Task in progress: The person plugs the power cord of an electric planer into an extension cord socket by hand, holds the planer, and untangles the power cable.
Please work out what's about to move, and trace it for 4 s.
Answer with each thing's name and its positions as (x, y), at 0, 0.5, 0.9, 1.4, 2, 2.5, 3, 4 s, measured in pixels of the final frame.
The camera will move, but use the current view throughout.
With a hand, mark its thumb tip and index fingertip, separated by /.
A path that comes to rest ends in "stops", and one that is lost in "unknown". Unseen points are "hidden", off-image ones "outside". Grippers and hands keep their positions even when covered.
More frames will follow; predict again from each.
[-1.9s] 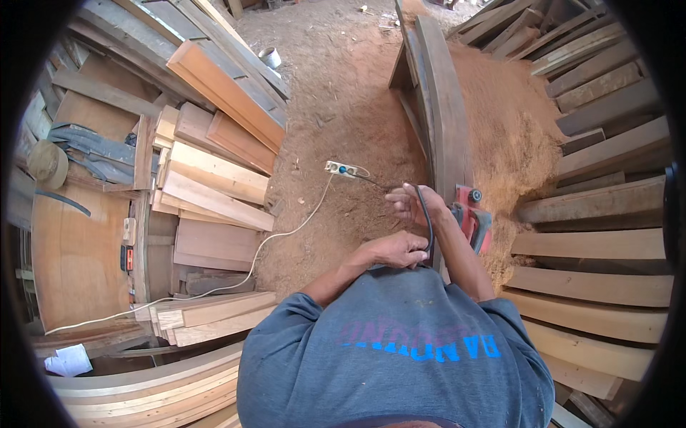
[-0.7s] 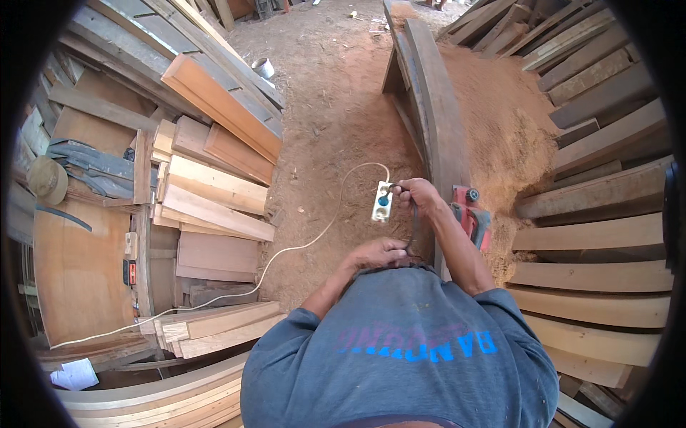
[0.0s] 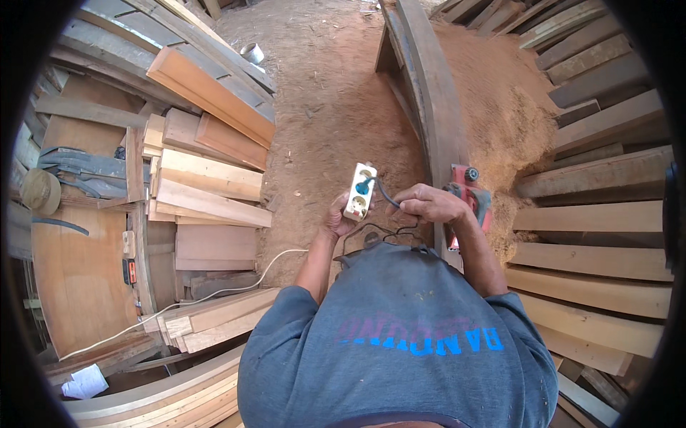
white three-socket power strip: (360, 192) (350, 173) (352, 169) (358, 167) (314, 161) (341, 160) (348, 157) (303, 143)
black power cord with blue plug: (363, 187) (355, 174) (357, 169) (367, 170) (393, 161) (359, 185) (361, 183) (319, 166)
left hand: (346, 192)/(364, 185) (329, 163)/(353, 158) (329, 159)/(359, 157) (354, 161)/(363, 159) (288, 156)/(315, 144) (311, 153)/(346, 149) (320, 150)/(351, 143) (304, 146)/(306, 132)
right hand: (403, 212)/(391, 215) (373, 184)/(369, 179) (373, 173)/(373, 165) (372, 178)/(380, 175) (403, 172)/(405, 168) (374, 193)/(378, 186) (371, 186)/(380, 184) (484, 201)/(492, 203)

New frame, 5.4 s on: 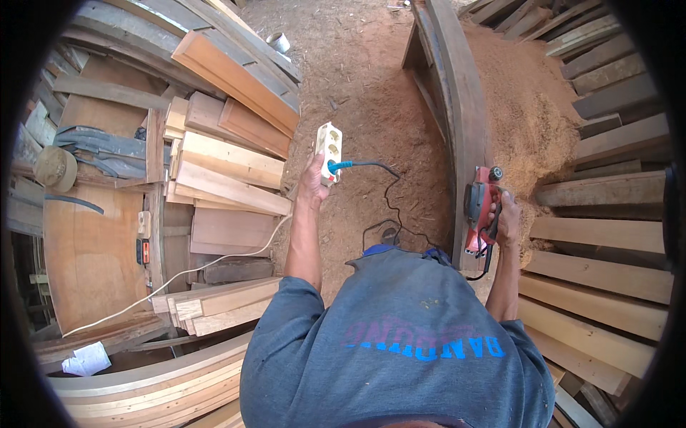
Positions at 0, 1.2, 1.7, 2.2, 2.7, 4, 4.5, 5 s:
white three-socket power strip: (329, 152) (322, 154) (303, 187) (300, 196) (319, 199) hidden hidden (370, 182)
red and grey electric planer: (482, 209) (485, 208) (471, 184) (479, 130) (471, 189) (433, 210) (434, 199) (514, 197)
black power cord with blue plug: (338, 166) (334, 161) (318, 194) (315, 203) (316, 208) hidden hidden (404, 230)
left hand: (320, 150)/(329, 146) (317, 150)/(327, 149) (305, 182)/(311, 182) (301, 192)/(307, 192) (309, 193)/(309, 195) (419, 188)/(410, 183) (395, 175)/(393, 168) (426, 279)/(426, 272)
right hand: (506, 191)/(497, 196) (501, 195)/(493, 200) (475, 183)/(470, 193) (482, 118)/(476, 132) (474, 194)/(470, 202) (425, 219)/(422, 209) (444, 211)/(437, 204) (524, 196)/(515, 195)

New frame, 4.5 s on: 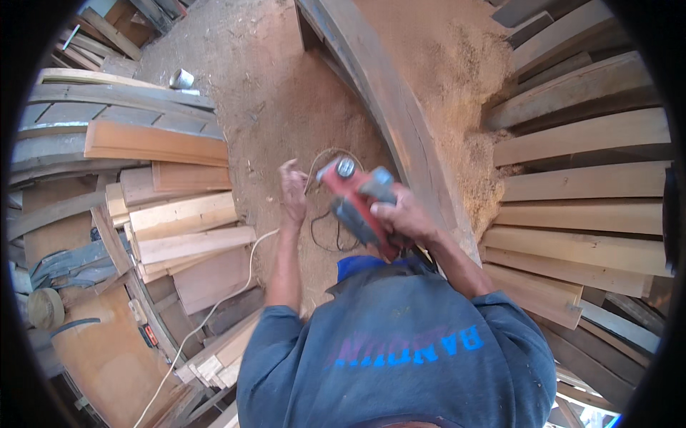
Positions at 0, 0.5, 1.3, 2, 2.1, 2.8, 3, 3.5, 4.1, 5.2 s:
red and grey electric planer: (360, 205) (443, 169) (401, 153) (421, 159) (419, 158) (383, 85) (400, 120) (420, 154) stops
black power cord with blue plug: hidden (358, 226) (327, 219) (312, 185) (313, 185) (315, 187) (311, 193) (313, 196) (312, 228) (302, 203)
left hand: (320, 186)/(316, 178) (399, 264)/(397, 257) (58, 247)/(44, 243) (328, 251)/(327, 254) (331, 253)/(331, 257) (323, 248)/(324, 252) (323, 274)/(322, 278) (202, 208)/(203, 198) (59, 206)/(75, 152) (65, 245)/(68, 223)
right hand: (378, 211)/(370, 204) (461, 165)/(451, 165) (408, 132)/(402, 142) (426, 163)/(424, 173) (424, 162)/(423, 171) (388, 67)/(379, 73) (405, 104)/(400, 111) (431, 143)/(424, 151) (427, 138)/(421, 148) (427, 138)/(423, 149)

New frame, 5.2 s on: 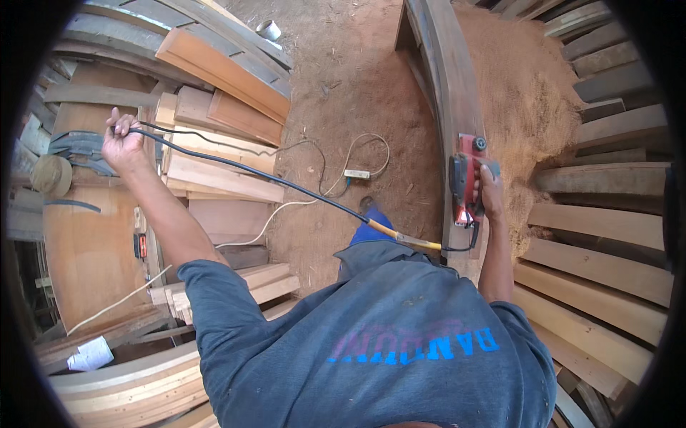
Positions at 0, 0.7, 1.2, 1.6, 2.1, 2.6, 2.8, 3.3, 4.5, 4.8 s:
red and grey electric planer: (469, 178) (466, 174) (465, 175) (471, 178) (472, 179) (472, 177) (472, 178) (478, 220) (477, 234) (477, 234)
black power cord with blue plug: (348, 181) (294, 133) (308, 130) (305, 131) (303, 133) (343, 144) (351, 148) (356, 153) (353, 169) (349, 169)
left hand: (104, 126)/(116, 107) (174, 46)/(185, 33) (192, 43)/(201, 34) (210, 39)/(222, 30) (199, 54)/(209, 45) (244, 151)/(249, 148) (270, 204)/(275, 204) (294, 207)/(297, 206) (353, 181)/(369, 183) (421, 254)/(426, 254)
right hand: (483, 166)/(476, 175) (491, 172)/(485, 179) (494, 173)/(488, 181) (500, 174)/(492, 181) (500, 174)/(491, 177) (495, 175)/(485, 176) (492, 174)/(482, 180) (484, 220)/(478, 227) (408, 220)/(396, 229) (427, 166)/(412, 174)

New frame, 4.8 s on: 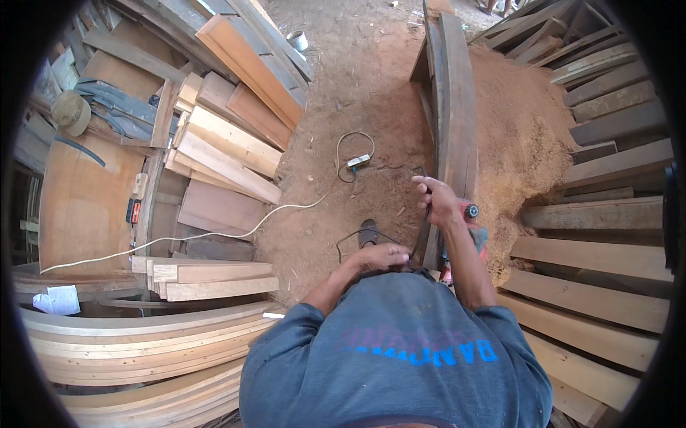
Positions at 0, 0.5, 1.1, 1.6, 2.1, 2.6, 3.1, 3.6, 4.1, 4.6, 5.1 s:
white three-socket power strip: (359, 162) (359, 162) (384, 183) (373, 185) (350, 211) (373, 203) (358, 197) (349, 168) (353, 169) (349, 176) (271, 154)
black power cord with blue plug: (353, 168) (361, 174) (380, 188) (366, 178) (341, 206) (379, 203) (366, 211) (357, 188) (359, 188) (360, 193) (307, 167)
left hand: (407, 256)/(411, 259) (344, 184)/(356, 184) (362, 205)/(377, 210) (414, 262)/(422, 266) (352, 202)/(364, 203) (400, 247)/(409, 245) (348, 199)/(365, 195) (333, 160)/(358, 153) (337, 156)/(362, 156) (338, 163)/(364, 161) (278, 156)/(284, 134)
right hand: (422, 176)/(408, 182) (388, 231)/(379, 245) (369, 235)/(367, 243) (407, 187)/(393, 198) (376, 249)/(367, 253) (388, 197)/(382, 203) (379, 213)/(376, 205) (368, 192)/(370, 184) (370, 194)/(374, 186) (367, 191)/(369, 185) (423, 179)/(423, 171)

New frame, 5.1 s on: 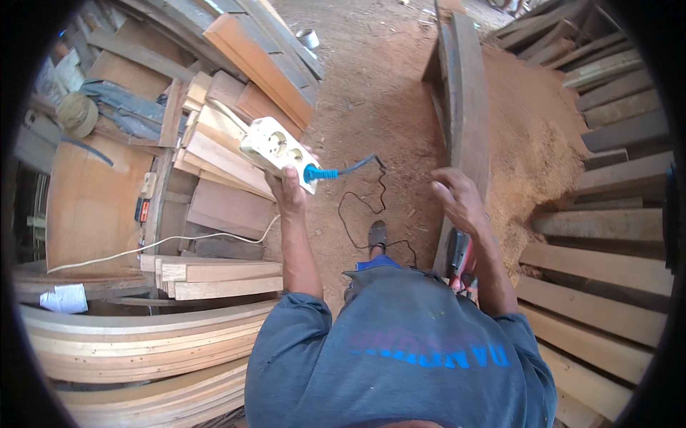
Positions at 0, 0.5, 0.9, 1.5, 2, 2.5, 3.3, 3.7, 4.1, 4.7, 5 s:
white three-socket power strip: (281, 154) (206, 125) (202, 141) (230, 105) (249, 117) (252, 134) (264, 153) (273, 140) (282, 147) (330, 147) (288, 156)
red and grey electric planer: (462, 262) (467, 257) (468, 253) (468, 259) (466, 262) (464, 268) (476, 288) stops
black power cord with blue plug: (316, 173) (224, 132) (243, 146) (258, 122) (273, 133) (282, 158) (294, 181) (293, 160) (307, 173) (347, 179) (392, 149)
left hand: (286, 163)/(292, 139) (182, 136)/(201, 104) (207, 152)/(193, 107) (228, 111)/(238, 78) (235, 118)/(253, 89) (206, 135)/(247, 88) (217, 152)/(264, 102) (231, 135)/(279, 103) (238, 139)/(289, 103) (296, 131)/(335, 123) (258, 144)/(295, 125)
right hand: (435, 187)/(436, 177) (484, 224)/(484, 222) (481, 232)/(481, 231) (479, 228)/(479, 230) (477, 229)/(477, 230) (474, 227)/(475, 225) (457, 209)/(458, 198) (407, 201)/(409, 164) (377, 204)/(382, 192) (361, 187)/(363, 174) (411, 158)/(413, 150)

